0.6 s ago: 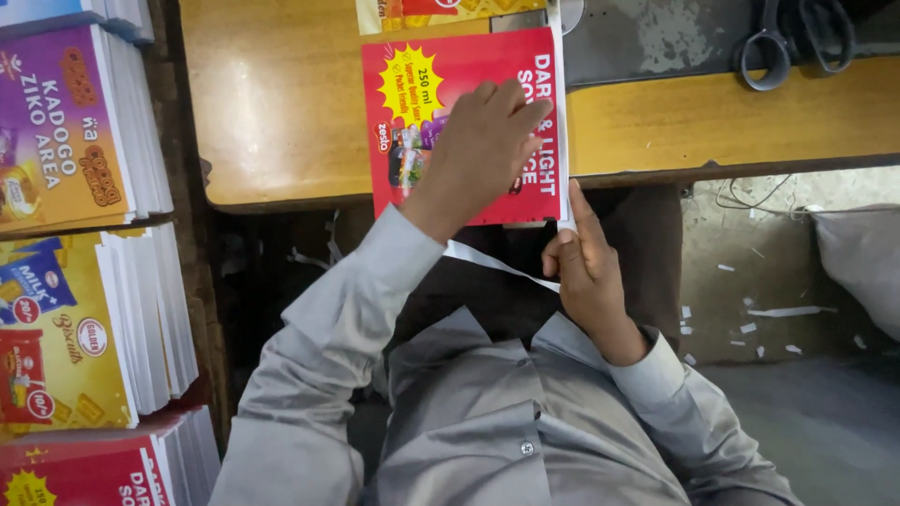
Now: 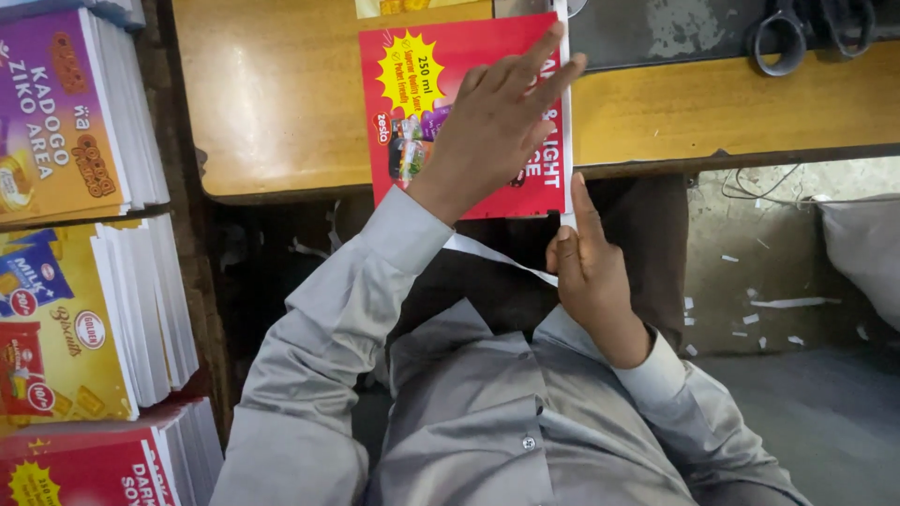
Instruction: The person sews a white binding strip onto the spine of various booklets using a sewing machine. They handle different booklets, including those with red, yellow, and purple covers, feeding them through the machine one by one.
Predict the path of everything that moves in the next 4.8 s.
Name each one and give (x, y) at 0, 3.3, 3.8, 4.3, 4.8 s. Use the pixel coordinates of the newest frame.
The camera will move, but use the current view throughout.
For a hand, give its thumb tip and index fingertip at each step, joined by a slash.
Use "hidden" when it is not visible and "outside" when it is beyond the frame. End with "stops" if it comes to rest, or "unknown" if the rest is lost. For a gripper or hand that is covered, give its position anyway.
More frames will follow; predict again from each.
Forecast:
red soy sauce booklet: (464, 119) (423, 219) stops
white binding strip: (506, 260) hidden (480, 237) (460, 256) (502, 184)
left hand: (553, 124)/(570, 65) outside (177, 484)/(117, 481) outside outside

